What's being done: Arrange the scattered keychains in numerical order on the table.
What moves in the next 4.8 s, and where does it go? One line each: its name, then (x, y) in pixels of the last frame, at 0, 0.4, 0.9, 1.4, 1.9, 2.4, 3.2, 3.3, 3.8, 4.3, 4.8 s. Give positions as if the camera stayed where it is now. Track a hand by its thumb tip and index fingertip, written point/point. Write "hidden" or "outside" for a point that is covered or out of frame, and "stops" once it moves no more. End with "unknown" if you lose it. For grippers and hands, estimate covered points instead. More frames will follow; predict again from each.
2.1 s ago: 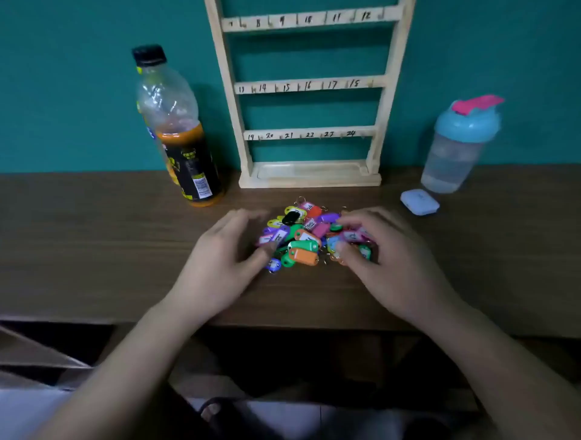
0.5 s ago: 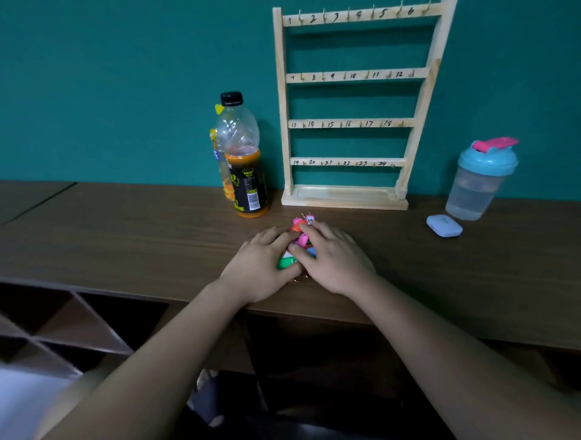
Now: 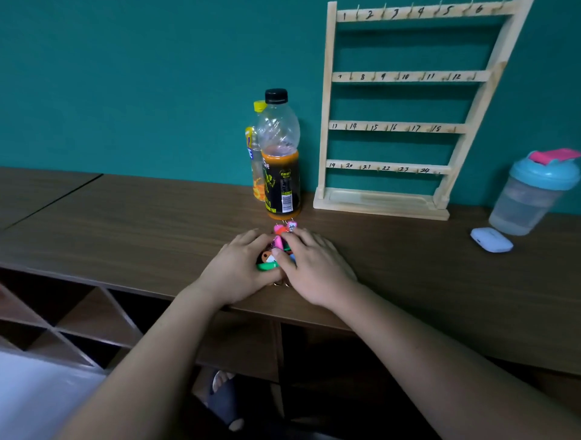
black key tag 22: hidden hidden (250, 240) (250, 237) (255, 221) (303, 228) hidden hidden hidden hidden hidden
left hand: (285, 272)/(278, 242) (267, 246)/(266, 228) (246, 219)/(252, 219) (246, 244)/(257, 234) (242, 223)/(248, 218) (293, 229)/(297, 223) (283, 257)/(290, 234) (277, 258)/(285, 234) (256, 252)/(265, 233) (233, 240)/(240, 236) (223, 237)/(222, 228)
right hand: (276, 247)/(282, 232) (304, 247)/(302, 234) (302, 237)/(297, 232) (300, 238)/(297, 237) (304, 235)/(301, 234) (309, 226)/(307, 220) (312, 258)/(309, 249) (305, 264)/(302, 249) (314, 266)/(305, 251) (304, 264)/(295, 261) (251, 272)/(258, 256)

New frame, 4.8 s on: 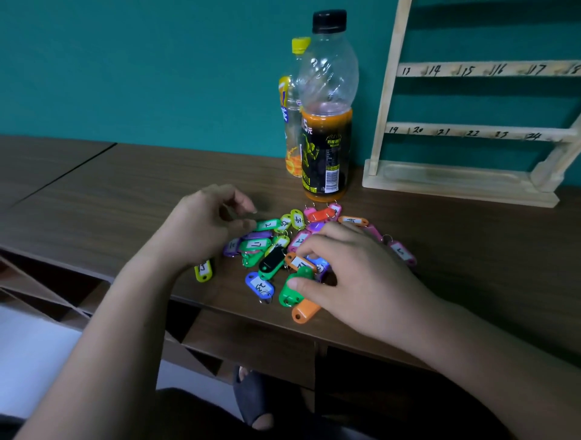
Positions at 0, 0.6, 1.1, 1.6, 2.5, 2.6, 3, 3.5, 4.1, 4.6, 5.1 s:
green key tag 3: hidden hidden hidden hidden hidden hidden (357, 237) (363, 235) (381, 222) hidden hidden
green key tag 10: (298, 283) (324, 248) (311, 288) stops
green key tag 20: hidden (289, 288) (289, 288) (289, 288) (301, 261) (292, 257) (278, 273) stops
left hand: (252, 225)/(250, 213) (259, 230)/(257, 221) (263, 225)/(263, 221) (288, 270)/(290, 253) (303, 263)/(291, 270) (300, 247)/(272, 266) (286, 249)/(273, 246) (309, 246)/(314, 238) (351, 238)/(355, 227) (361, 237)/(359, 234) (345, 231)/(353, 234)
right hand: (290, 278)/(298, 253) (314, 262)/(312, 246) (341, 249)/(338, 244) (331, 259)/(327, 245) (327, 261)/(321, 251) (328, 256)/(327, 254) (360, 234)/(345, 234) (356, 237)/(350, 228) (388, 219)/(379, 218) (377, 230)/(371, 229) (361, 236)/(369, 237)

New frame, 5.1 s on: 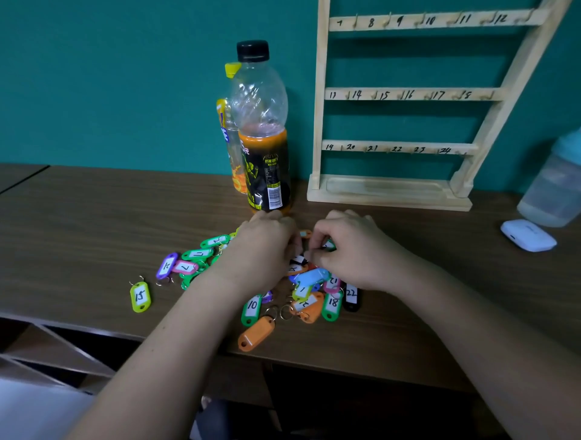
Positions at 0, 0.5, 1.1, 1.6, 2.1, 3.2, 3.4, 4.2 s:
black key tag 1: (298, 260) (290, 264) (299, 261) (344, 218) (358, 217) (338, 214) stops
green key tag 2: (215, 241) (215, 241) (215, 241) hidden hidden (225, 236) (223, 231) (322, 206)
left hand: (289, 245)/(296, 248) (291, 259)/(292, 251) (290, 241)/(293, 244) (267, 212)/(271, 205) (219, 229)/(221, 227) (222, 238)/(217, 235) (221, 234)/(215, 234) (317, 223)/(320, 220)
right hand: (303, 250)/(311, 251) (305, 251)/(305, 249) (302, 245)/(303, 245) (344, 206)/(342, 201) (361, 207)/(359, 205) (350, 205)/(350, 203) (348, 206)/(347, 205) (332, 211)/(326, 209)

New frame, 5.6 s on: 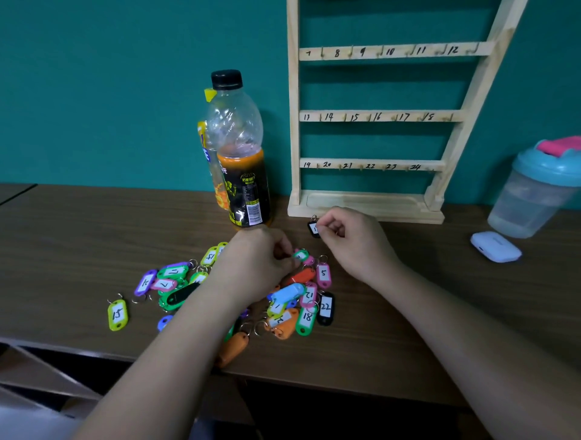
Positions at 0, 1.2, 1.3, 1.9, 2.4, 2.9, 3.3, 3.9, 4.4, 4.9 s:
green key tag 3: (301, 256) (341, 237) (355, 235) (333, 248) (338, 234) (354, 233) stops
pink key tag 11: hidden (306, 258) (306, 258) (306, 258) (306, 258) (306, 258) (311, 258) (316, 236) (306, 256) (304, 257)
left hand: (298, 256)/(289, 253) (316, 230)/(319, 224) (305, 235)/(312, 231) (329, 240)/(325, 242) (335, 234)/(328, 250) (295, 253)/(308, 244) (305, 258)/(307, 251) (292, 235)/(301, 238) (292, 252)/(286, 251) (300, 272)/(294, 271)
right hand: (321, 228)/(317, 229) (345, 238)/(346, 232) (356, 233)/(357, 228) (338, 238)/(330, 235) (336, 233)/(335, 224) (351, 227)/(356, 222) (350, 221)/(347, 214) (326, 233)/(322, 224) (316, 268)/(310, 260) (306, 273)/(300, 266)

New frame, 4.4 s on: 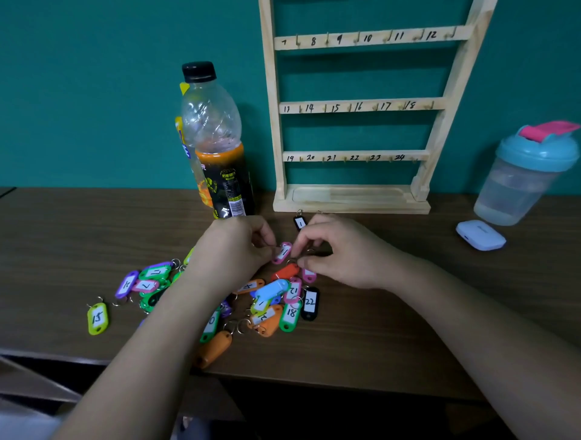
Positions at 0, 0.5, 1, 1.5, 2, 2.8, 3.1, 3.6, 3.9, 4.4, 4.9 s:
red key tag 4: (287, 271) (286, 268) (277, 271) (278, 272) (276, 268) (280, 271) (300, 242) (362, 228) stops
pink key tag 11: (282, 252) (272, 241) stops
light blue key tag: (272, 289) (272, 289) (272, 289) (276, 286) (262, 272) (253, 275) (253, 275) hidden hidden hidden hidden
left hand: (276, 248)/(270, 247) (284, 268)/(278, 267) (267, 259)/(262, 257) (276, 291)/(264, 283) (261, 276)/(259, 272) (259, 255)/(249, 262) (260, 257)/(258, 257) (272, 261)/(271, 258) (283, 263)/(283, 258) (302, 257)/(301, 253) (301, 247)/(305, 248)
right hand: (300, 263)/(293, 256) (290, 268)/(284, 262) (297, 244)/(289, 244) (282, 265)/(288, 256) (277, 259)/(284, 252) (279, 253)/(282, 250) (298, 224)/(301, 225) (355, 211)/(354, 210) (366, 210)/(362, 203) (354, 217)/(352, 212) (310, 265)/(318, 251)

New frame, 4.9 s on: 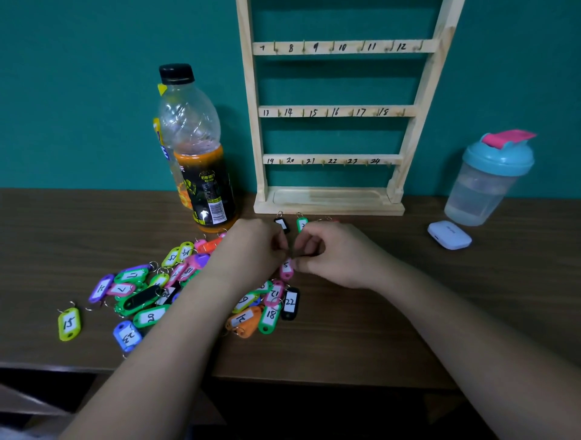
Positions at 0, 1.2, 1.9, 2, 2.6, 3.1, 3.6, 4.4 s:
pink key tag 5: (287, 269) (370, 248) (360, 231) stops
yellow key tag 6: (243, 301) (243, 301) (243, 301) (243, 301) (243, 301) (243, 301) (248, 297) (267, 285)
green key tag 9: (257, 286) (257, 286) (257, 286) (263, 286) (258, 275) (250, 274) stops
left hand: (281, 248)/(285, 249) (254, 262)/(265, 261) (255, 268)/(256, 261) (263, 283)/(259, 270) (256, 270)/(258, 263) (235, 271)/(235, 261) (239, 309)/(239, 285) (248, 300)/(245, 288)
right hand: (290, 265)/(297, 251) (373, 255)/(358, 237) (331, 249)/(313, 239) (308, 268)/(293, 256) (285, 289)/(283, 280) (288, 286)/(276, 280) (268, 294)/(243, 285) (290, 265)/(277, 259)

